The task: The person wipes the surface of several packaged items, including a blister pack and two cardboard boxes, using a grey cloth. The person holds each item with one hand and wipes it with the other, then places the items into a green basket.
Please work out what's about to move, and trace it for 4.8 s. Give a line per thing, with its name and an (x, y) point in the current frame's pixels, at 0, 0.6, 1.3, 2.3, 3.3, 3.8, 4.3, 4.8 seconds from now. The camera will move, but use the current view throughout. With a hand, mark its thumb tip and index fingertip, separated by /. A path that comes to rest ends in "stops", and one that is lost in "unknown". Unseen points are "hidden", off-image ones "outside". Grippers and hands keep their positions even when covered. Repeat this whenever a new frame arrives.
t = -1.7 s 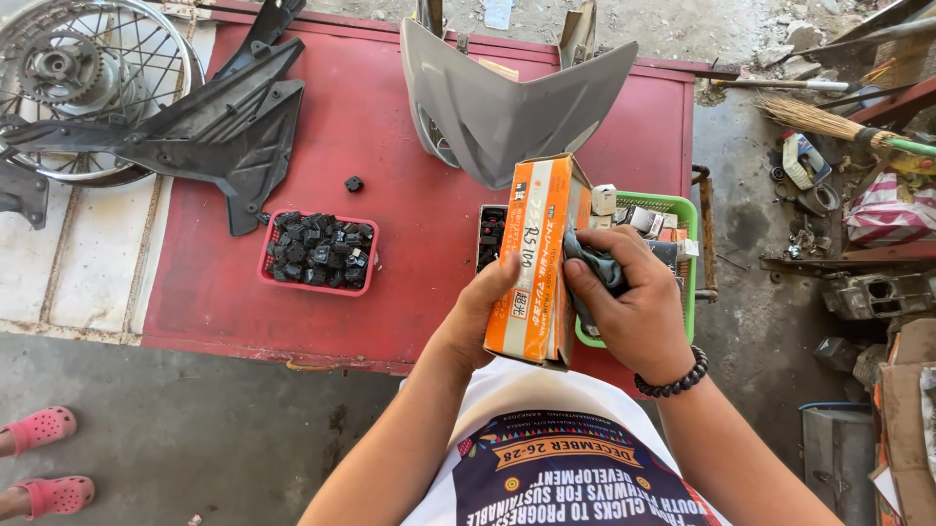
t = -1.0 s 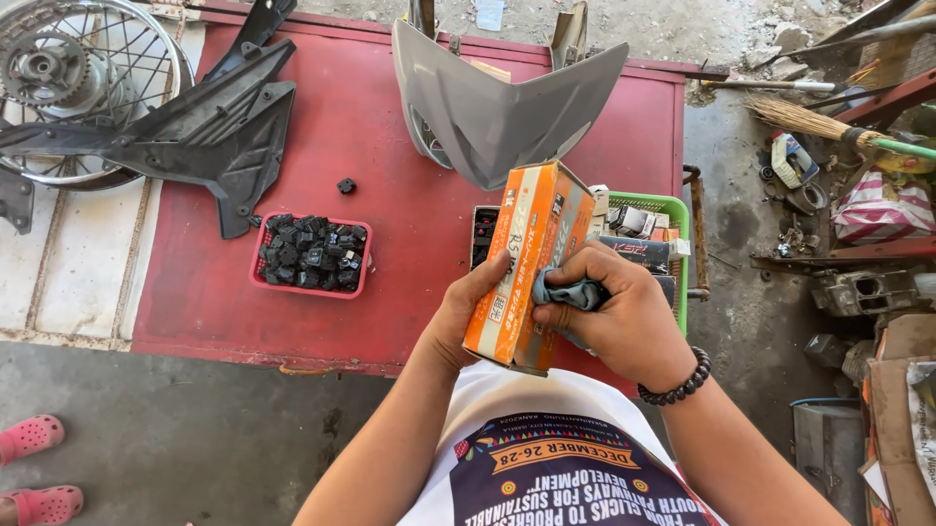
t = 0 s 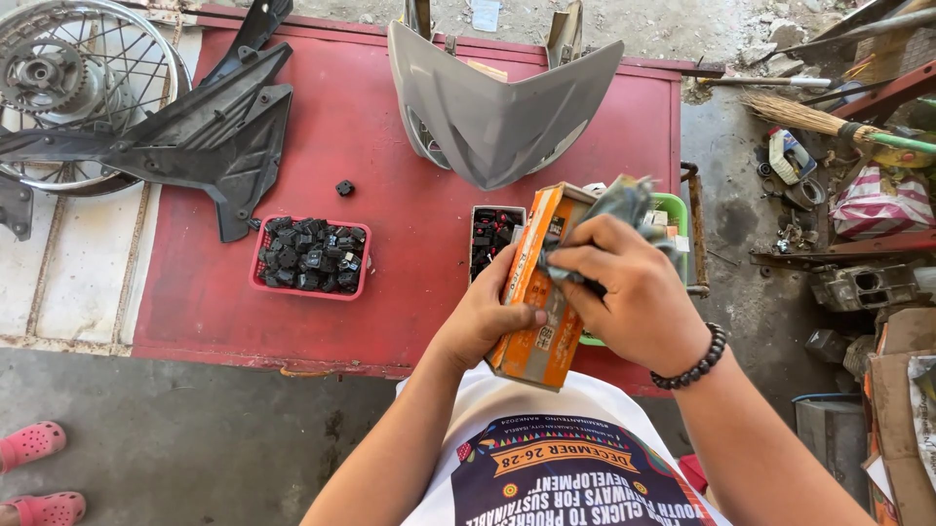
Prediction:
orange cardboard box: (546, 285) (541, 271) (541, 251) (685, 266) (676, 237) (728, 375) stops
black KSR cardboard box: (657, 284) (657, 284) (657, 284) (657, 284) (657, 284) (657, 284) (662, 210) (723, 201)
grey-blue cloth: (607, 231) (566, 269) (562, 349) (577, 367) (588, 342) (623, 309) (633, 315) (655, 341)
left hand: (543, 320)/(540, 245) (531, 309)/(523, 232) (518, 276)/(504, 218) (576, 310)/(561, 294) (576, 300)/(558, 292) (602, 277)/(565, 266) (583, 287)/(564, 273) (592, 306)/(557, 262)
right hand: (565, 274)/(548, 257) (544, 304)/(535, 282) (545, 305)/(538, 291) (602, 324)/(593, 327) (616, 310)/(612, 316) (631, 265)/(656, 273) (637, 278)/(655, 279) (667, 302)/(674, 286)

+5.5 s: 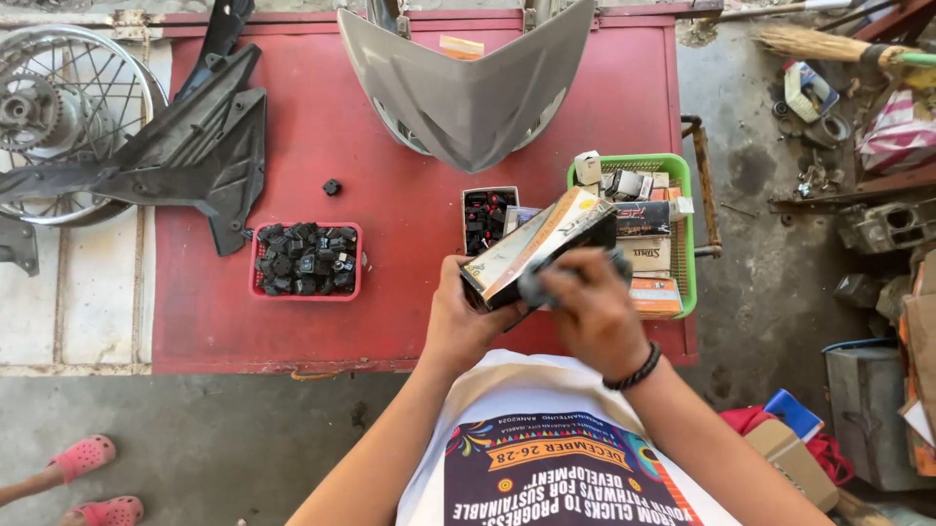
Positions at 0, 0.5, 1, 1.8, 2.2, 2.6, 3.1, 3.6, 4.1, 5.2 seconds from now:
black KSR cardboard box: (538, 248) (524, 262) (531, 268) (524, 265) (528, 270) (508, 284) (493, 278) (504, 273) (496, 273) (482, 281)
grey-blue cloth: (563, 281) (588, 236) (557, 283) (554, 281) (549, 282) (538, 271) (535, 251) (559, 245) (541, 249) (538, 277)
left hand: (526, 307)/(482, 267) (512, 305)/(475, 274) (514, 310)/(480, 279) (504, 301)/(471, 271) (502, 295)/(475, 271) (470, 279)/(461, 279) (458, 257)/(458, 266) (461, 258)/(460, 265) (457, 256)/(458, 261) (470, 269)/(472, 259)
right hand: (550, 291)/(537, 280) (592, 246)/(584, 233) (544, 294)/(522, 287) (525, 305)/(525, 270) (529, 307)/(533, 285) (508, 298)/(521, 254) (483, 338)/(491, 271) (517, 304)/(534, 240) (511, 310)/(508, 275) (488, 363)/(479, 328)

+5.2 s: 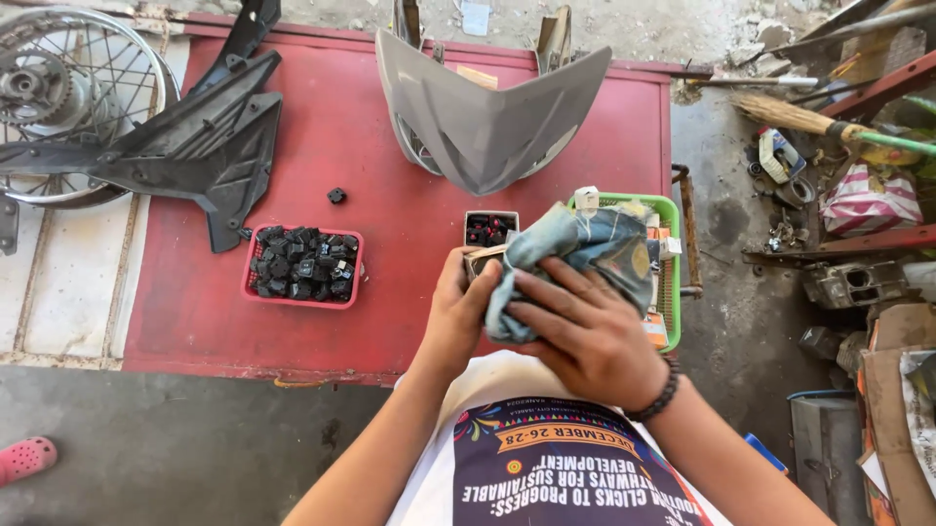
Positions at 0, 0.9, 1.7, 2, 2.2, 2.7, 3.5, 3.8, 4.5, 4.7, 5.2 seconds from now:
black KSR cardboard box: (505, 273) (531, 286) (487, 280) (479, 290) (498, 296) (472, 298) (484, 299) (498, 295) (492, 291) (497, 295) (509, 309)
grey-blue cloth: (567, 263) (587, 249) (534, 273) (528, 334) (524, 294) (504, 290) (467, 246) (502, 274) (580, 290) (565, 317) (563, 259)
left hand: (497, 259)/(495, 254) (493, 261)/(493, 273) (455, 264)/(477, 241) (419, 251)/(464, 245) (441, 248)/(489, 250) (410, 255)/(466, 247) (407, 256)/(464, 243) (420, 238)/(481, 239) (489, 267)/(465, 244) (493, 270)/(474, 241) (520, 283)/(482, 237)
right hand: (513, 344)/(509, 307) (527, 341)/(559, 251) (518, 289)/(522, 241) (528, 356)/(520, 325) (511, 302)/(512, 280) (486, 299)/(488, 274) (450, 271)/(475, 259) (491, 299)/(507, 276) (585, 243)/(574, 260) (554, 312)/(544, 299) (545, 253)/(546, 241)

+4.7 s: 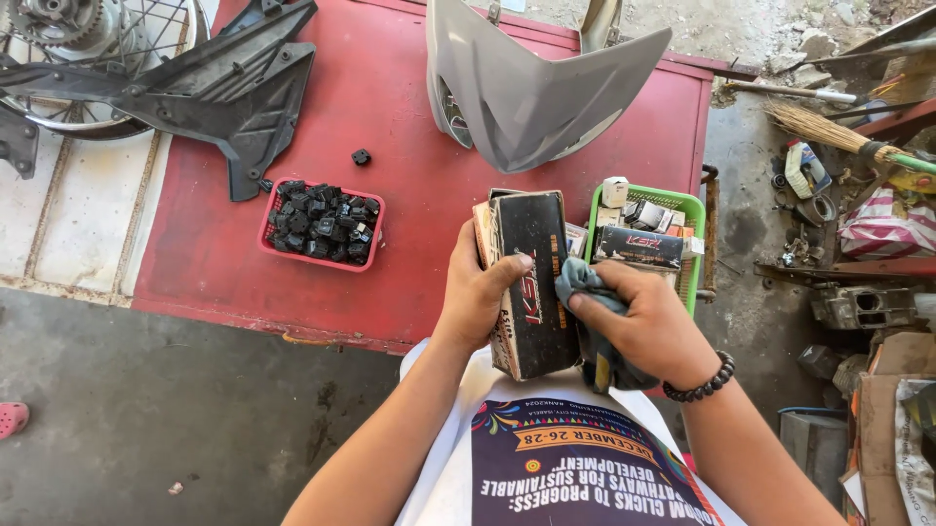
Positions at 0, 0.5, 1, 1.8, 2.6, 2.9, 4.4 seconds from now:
black KSR cardboard box: (526, 283) (538, 300) (536, 291) (501, 268) (495, 281) (492, 279) (541, 308)
grey-blue cloth: (594, 314) (597, 254) (598, 267) (624, 317) (558, 328) (571, 311) (548, 246)
left hand: (529, 258)/(507, 225) (556, 274)/(514, 222) (546, 269)/(520, 229) (497, 240)/(467, 221) (482, 243)/(465, 241) (461, 241)/(465, 226) (510, 239)/(514, 224)
right hand: (583, 308)/(573, 293) (579, 246)/(580, 234) (579, 244)/(582, 250) (612, 287)/(604, 280) (554, 337)/(543, 314) (533, 348)/(520, 323) (555, 262)/(549, 252)

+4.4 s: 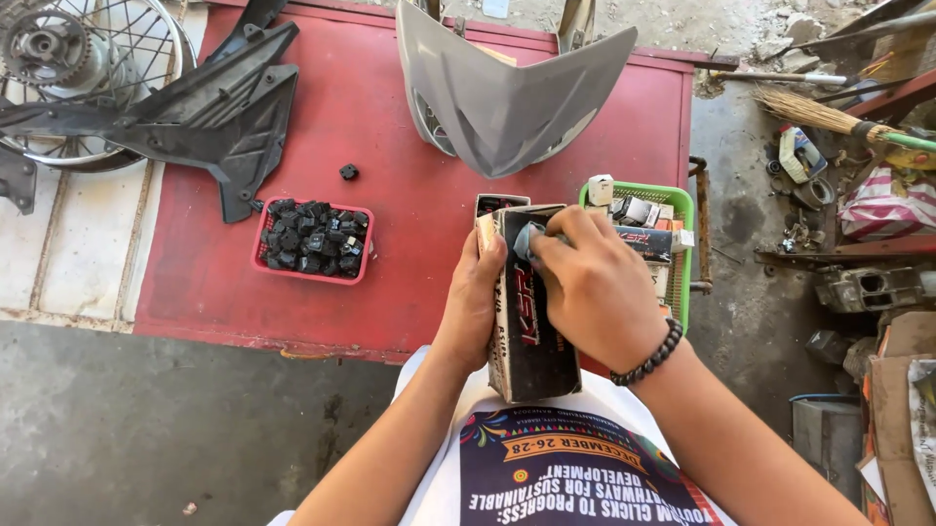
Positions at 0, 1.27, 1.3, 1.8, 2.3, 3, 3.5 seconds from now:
black KSR cardboard box: (531, 302) (501, 270) (501, 271) (491, 266) (530, 277) (534, 285) (526, 273)
grey-blue cloth: (532, 241) (531, 325) (535, 316) (551, 342) (609, 293) (550, 228) (529, 285)
left hand: (496, 236)/(502, 223) (452, 221)/(481, 218) (449, 219)/(480, 217) (432, 220)/(487, 228) (490, 240)/(523, 233) (489, 232)/(537, 246) (475, 229)/(511, 242)
right hand: (540, 256)/(534, 246) (553, 342)/(534, 318) (554, 334)/(538, 311) (538, 372)/(538, 321) (583, 295)/(589, 254) (535, 219)/(524, 190) (521, 299)/(508, 270)

